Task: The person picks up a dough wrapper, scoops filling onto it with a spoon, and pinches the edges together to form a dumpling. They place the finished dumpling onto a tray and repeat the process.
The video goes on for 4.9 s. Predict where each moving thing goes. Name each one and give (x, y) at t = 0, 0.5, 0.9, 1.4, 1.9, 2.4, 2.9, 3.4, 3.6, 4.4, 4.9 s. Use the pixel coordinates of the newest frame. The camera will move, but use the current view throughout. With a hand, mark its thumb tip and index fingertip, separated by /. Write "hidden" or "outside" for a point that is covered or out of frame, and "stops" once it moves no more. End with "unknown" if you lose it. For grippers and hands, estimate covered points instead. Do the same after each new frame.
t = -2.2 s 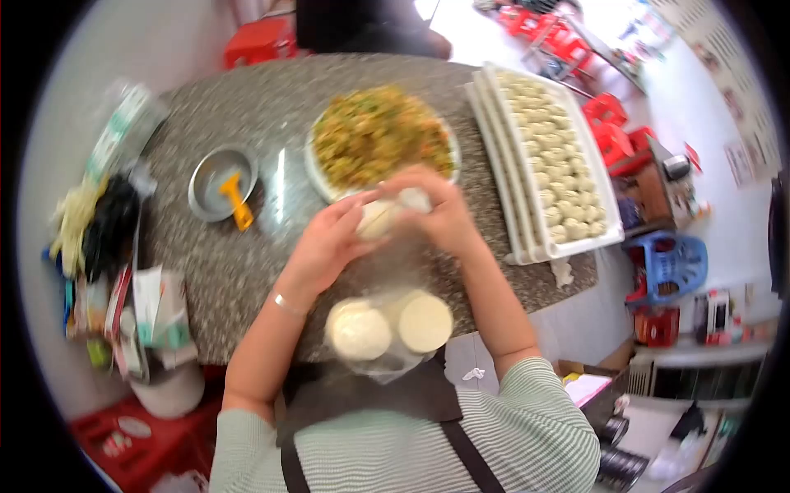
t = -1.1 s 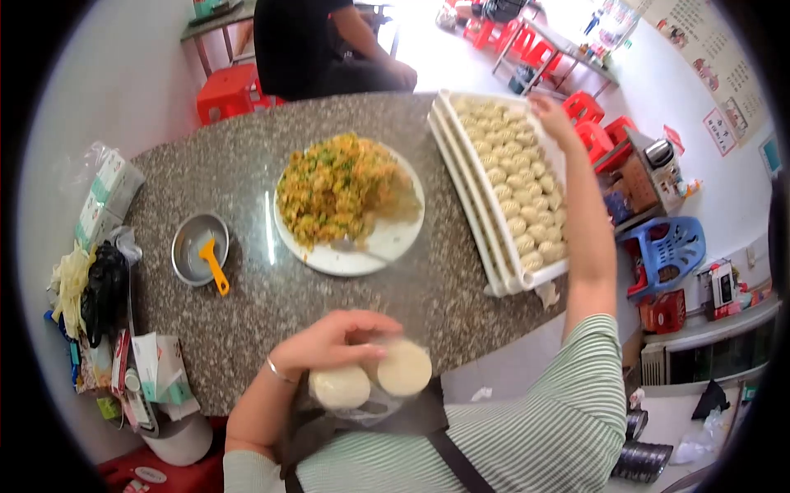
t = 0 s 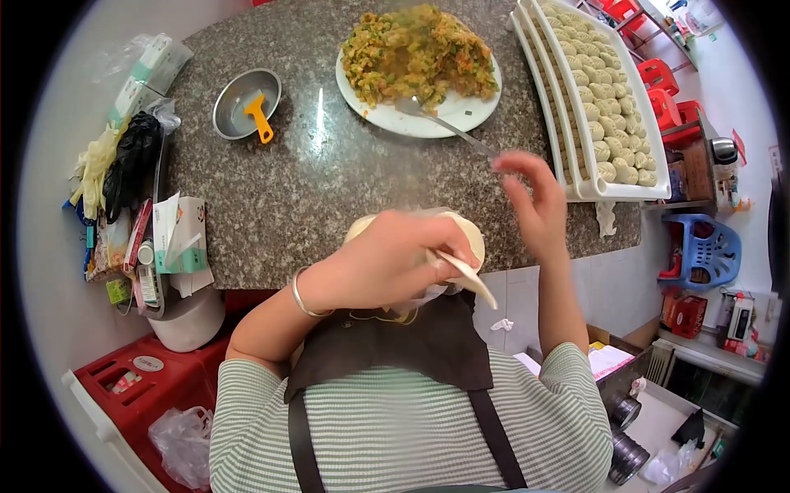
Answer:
metal spoon: (442, 123) (430, 111) (430, 125) (418, 130) (405, 133) (397, 141) (399, 136) (421, 113) (426, 106) (440, 110) (440, 110)
dough wrapper / dumpling: (469, 276) (365, 168) (388, 148) (382, 138) (375, 137) (364, 138) (361, 136) (354, 123) (368, 108) (389, 97) (393, 113)
left hand: (443, 268)/(458, 253) (350, 162)/(364, 150) (361, 138)/(383, 130) (353, 121)/(382, 113) (347, 123)/(374, 113) (337, 124)/(363, 114) (329, 118)/(360, 108) (346, 117)/(361, 107) (368, 115)/(370, 95) (377, 105)/(377, 91) (384, 112)/(381, 96)
right hand: (497, 188)/(501, 161) (464, 142)/(455, 125) (465, 162)/(456, 147) (457, 162)/(446, 145) (447, 173)/(435, 155) (442, 172)/(429, 156) (446, 169)/(429, 153) (463, 148)/(451, 130) (454, 125)/(448, 110) (405, 97)/(408, 90) (408, 104)/(411, 98)

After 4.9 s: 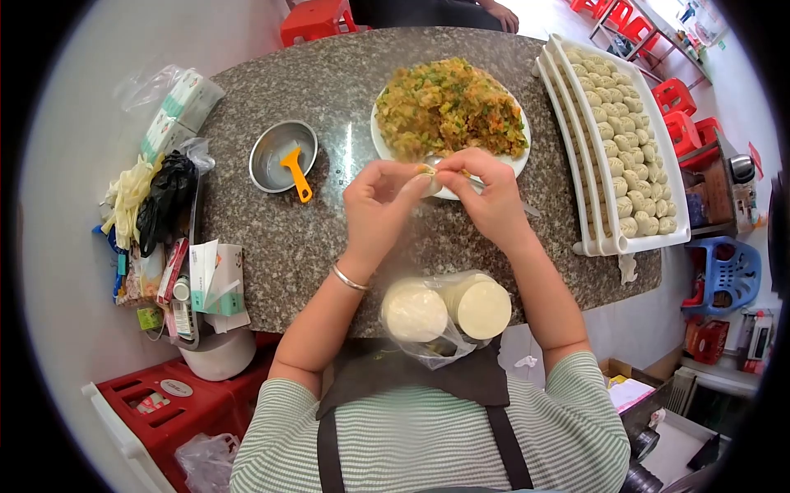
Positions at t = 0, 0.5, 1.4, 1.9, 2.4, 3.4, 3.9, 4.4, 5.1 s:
dough wrapper / dumpling: (428, 179) (437, 185) (441, 184) (440, 190) (443, 192) (445, 190) (446, 194) (441, 197) (439, 195)
left hand: (421, 183)/(418, 166) (428, 189)/(429, 173) (424, 187)/(422, 169) (426, 185)/(422, 169) (430, 192)/(433, 176) stops

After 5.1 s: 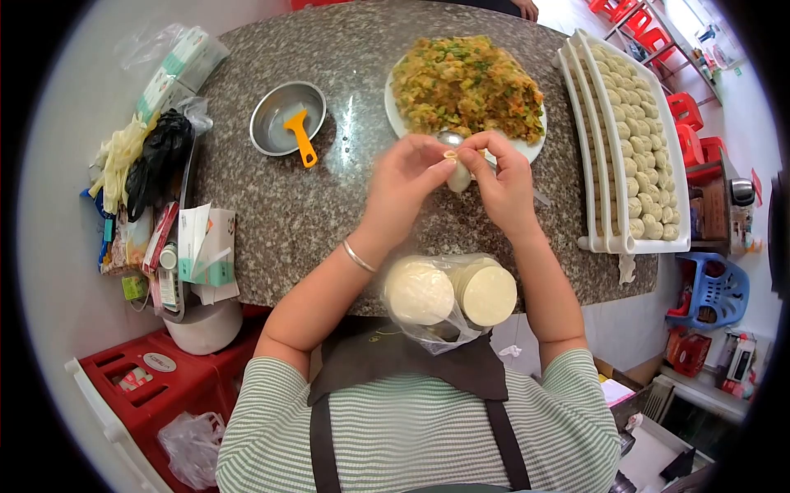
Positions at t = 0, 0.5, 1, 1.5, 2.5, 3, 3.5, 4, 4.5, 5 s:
metal spoon: (486, 161) (486, 161) (486, 161) (486, 161) (486, 161) (486, 161) (486, 161) (494, 163) (467, 160) (448, 177)
dough wrapper / dumpling: (457, 171) (447, 166) (458, 162) (466, 182) (648, 86) (662, 85) hidden hidden hidden hidden
dough wrapper / dumpling: hidden hidden (489, 296) (489, 296) (489, 296) (489, 296) (472, 270) (410, 203) (440, 186) (421, 178)
left hand: (450, 165)/(449, 153) (441, 155)/(441, 149) (439, 153)/(460, 147) (451, 163)/(463, 144) (482, 279)/(501, 262) (486, 284)/(498, 267) (492, 273)/(499, 266) (391, 190)/(413, 178) (417, 168)/(442, 160) (397, 159)/(423, 153)
right hand: (461, 156)/(462, 151) (456, 156)/(459, 151) (477, 137)/(471, 133) (465, 210)/(461, 159) (642, 74)/(648, 83) (661, 73)/(660, 70) (525, 225)/(541, 184) (506, 200)/(509, 178) (498, 194)/(487, 175) (490, 208)/(479, 186)

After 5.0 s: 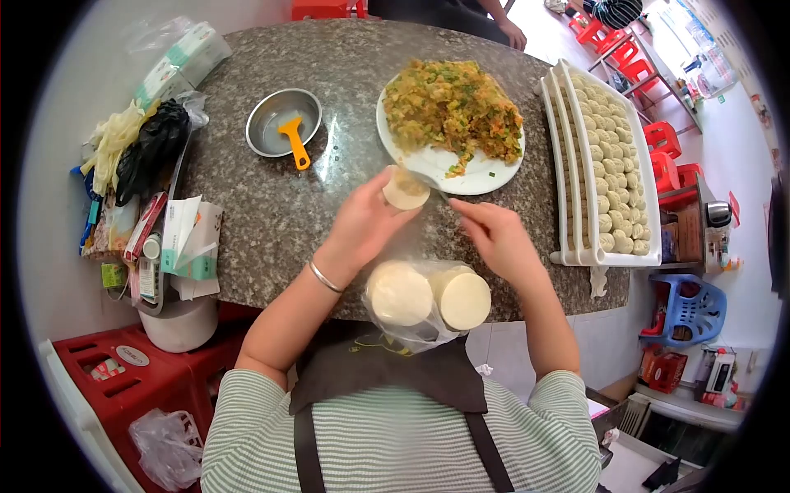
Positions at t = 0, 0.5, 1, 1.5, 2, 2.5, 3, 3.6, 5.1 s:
metal spoon: (432, 186) (432, 194) (458, 171) (454, 165) (450, 158) (444, 151) stops
dough wrapper / dumpling: (406, 189) (410, 190) (421, 166) (445, 159) (428, 152) (430, 164) (439, 167) (444, 170) (447, 174)
left hand: (386, 168)/(410, 165) (390, 174)/(415, 168) (429, 186)/(430, 150) (440, 174)/(441, 149) (421, 161)/(426, 148) (426, 166)/(424, 148) (433, 176)/(432, 156) (435, 176)/(439, 164) (434, 169)/(433, 157)
right hand: (469, 219)/(460, 198) (457, 225)/(447, 204) (474, 191)/(471, 178) (463, 166)/(460, 157) (443, 158)/(446, 155) (448, 163)/(452, 160) (451, 165)/(455, 162) stops

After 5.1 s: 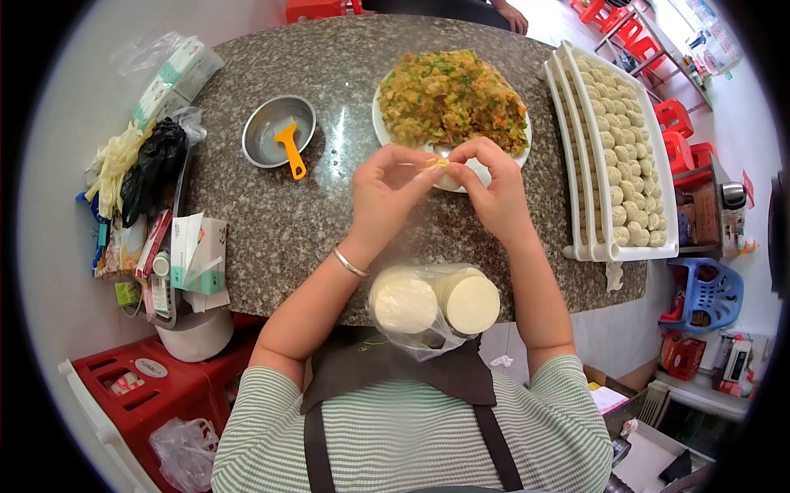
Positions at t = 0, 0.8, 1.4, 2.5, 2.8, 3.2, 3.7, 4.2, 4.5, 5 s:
dough wrapper / dumpling: (447, 174) (448, 175) (446, 177) (446, 187) (439, 187) (435, 181) (439, 179) (442, 191) (607, 217) (675, 240)
left hand: (431, 171)/(430, 158) (438, 177)/(437, 161) (436, 176)/(436, 171) (435, 178)/(437, 171) (435, 177)/(435, 170) (430, 170)/(433, 166) (427, 167)/(442, 158) (436, 177)/(456, 175) (453, 208)/(463, 188) (481, 302)/(495, 284)
right hand: (454, 166)/(457, 161) (456, 164)/(457, 161) (455, 169)/(457, 163) (452, 168)/(454, 165) (449, 168)/(451, 165) (445, 166)/(448, 164) (454, 158)/(456, 157) (449, 200)/(448, 154) (581, 230)/(591, 196) (679, 237)/(679, 238)

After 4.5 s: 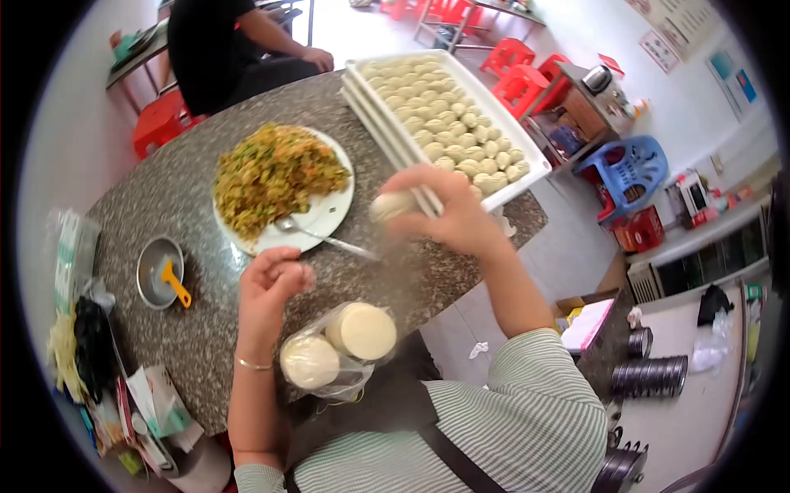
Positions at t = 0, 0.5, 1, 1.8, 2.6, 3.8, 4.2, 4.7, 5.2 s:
metal spoon: (321, 238) (321, 238) (321, 238) (321, 238) (290, 237) (285, 241) (304, 226) hidden hidden
dough wrapper / dumpling: (393, 206) (536, 160) (535, 159) (507, 165) hidden hidden hidden hidden hidden
dough wrapper / dumpling: (368, 332) (368, 332) (373, 331) (267, 287) (265, 273) (252, 263) (253, 247) (271, 226) (268, 236)
left hand: (295, 269)/(297, 248) (362, 328)/(364, 308) (368, 336)/(368, 326) (243, 290)/(250, 269) (234, 274)/(251, 258) (228, 261)/(242, 246) (248, 258)/(246, 236) (258, 249)/(252, 233) (252, 248)/(253, 238)
right hand: (395, 226)/(388, 193) (541, 154)/(543, 154) (531, 151)/(529, 148) (356, 242)/(345, 212) (311, 253)/(300, 244) (320, 257)/(305, 246) (315, 233)/(309, 219) (278, 225)/(274, 220) (270, 235)/(271, 229)

